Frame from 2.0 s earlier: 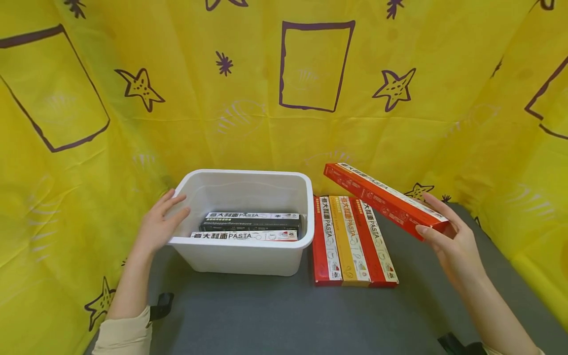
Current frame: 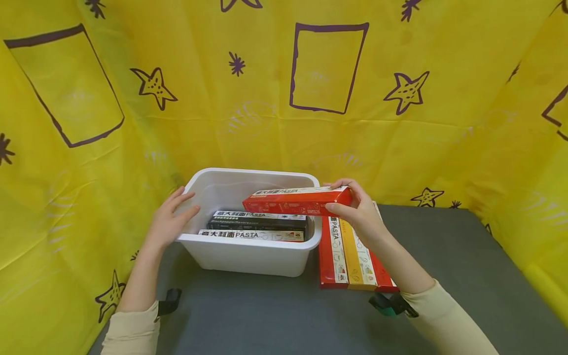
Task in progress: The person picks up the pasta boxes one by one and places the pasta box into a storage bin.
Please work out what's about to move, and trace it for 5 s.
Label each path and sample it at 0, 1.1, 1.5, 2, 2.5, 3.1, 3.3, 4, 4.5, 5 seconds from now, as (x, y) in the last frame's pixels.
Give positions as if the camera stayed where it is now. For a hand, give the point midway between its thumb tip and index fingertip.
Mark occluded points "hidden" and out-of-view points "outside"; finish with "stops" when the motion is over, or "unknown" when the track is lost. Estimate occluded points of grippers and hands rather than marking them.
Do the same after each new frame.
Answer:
red pasta box: (296, 201) (258, 218) stops
red pasta box: (382, 264) (382, 264) (382, 264) (382, 264) (382, 264) (388, 238) stops
right hand: (328, 196) (300, 183) (330, 200) (359, 224) (374, 250) (382, 264) (384, 266) (378, 266) (381, 266) (386, 264)

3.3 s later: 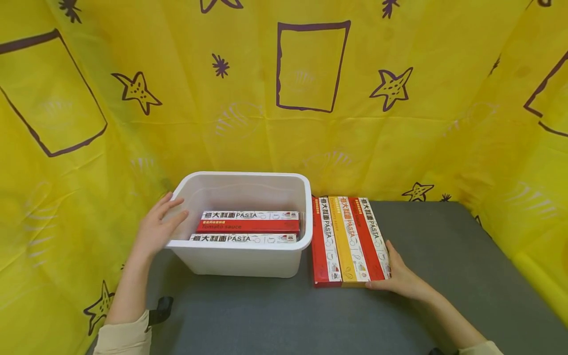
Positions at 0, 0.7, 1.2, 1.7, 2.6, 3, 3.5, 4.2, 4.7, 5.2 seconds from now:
red pasta box: (370, 237) (368, 236) (369, 237) (372, 237) (378, 235) (379, 232) (379, 225) (371, 215) (359, 205) (336, 197)
right hand: (376, 263) (371, 263) (373, 263) (378, 261) (385, 254) (390, 249) (394, 241) (389, 230) (381, 221) (359, 211)

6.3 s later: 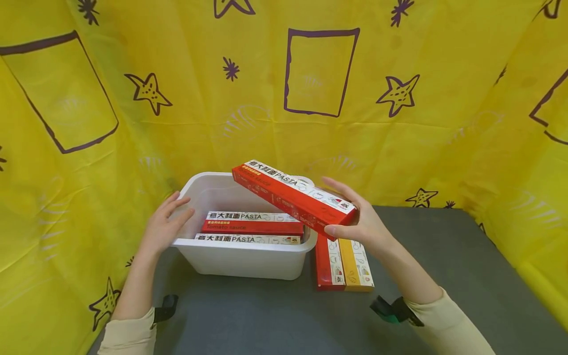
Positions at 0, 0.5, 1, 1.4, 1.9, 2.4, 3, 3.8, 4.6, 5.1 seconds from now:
red pasta box: (293, 196) (268, 209) (264, 220) (247, 234) stops
yellow pasta box: (355, 259) (355, 259) (355, 259) (355, 259) (355, 259) (355, 259) (355, 259) (354, 238) stops
right hand: (322, 203) (300, 200) (281, 196) (272, 199) (306, 207) (340, 219) (354, 242) (355, 262) (354, 267) (350, 266)

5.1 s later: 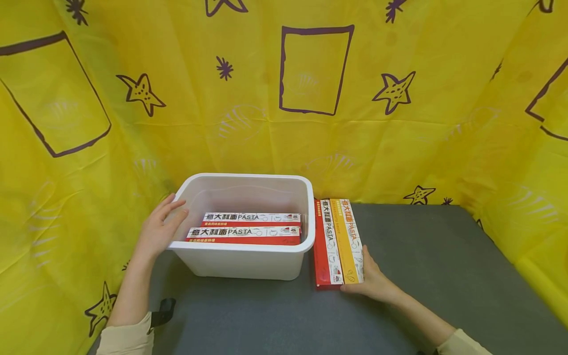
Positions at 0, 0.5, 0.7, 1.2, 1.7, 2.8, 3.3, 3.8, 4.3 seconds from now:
yellow pasta box: (347, 240) (347, 240) (348, 240) (352, 241) (356, 239) (367, 219) (360, 207) (337, 201) (308, 204)
right hand: (348, 266) (348, 266) (350, 266) (356, 266) (363, 262) (380, 238) (376, 226) (357, 220) (334, 216)

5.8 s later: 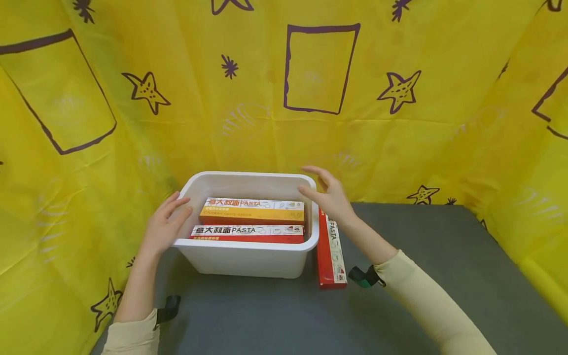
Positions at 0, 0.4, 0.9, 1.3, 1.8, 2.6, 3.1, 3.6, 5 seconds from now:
red pasta box: (331, 247) (331, 247) (331, 247) (331, 247) (331, 247) (335, 238) (334, 239) (339, 237) (365, 222)
right hand: (297, 180) (321, 196) (336, 227) (339, 244) (331, 258) (326, 264) (326, 264) (330, 259) (367, 236)

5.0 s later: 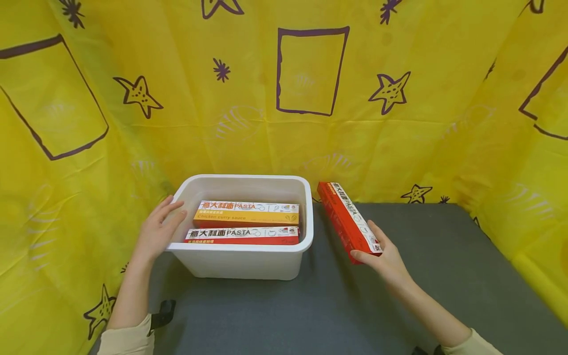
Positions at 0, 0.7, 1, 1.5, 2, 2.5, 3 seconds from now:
red pasta box: (348, 220) (352, 200) (340, 197) (306, 205) (289, 210) (282, 214) hidden
right hand: (360, 235) (370, 219) (362, 216) (340, 213) (327, 207) (320, 196) unknown

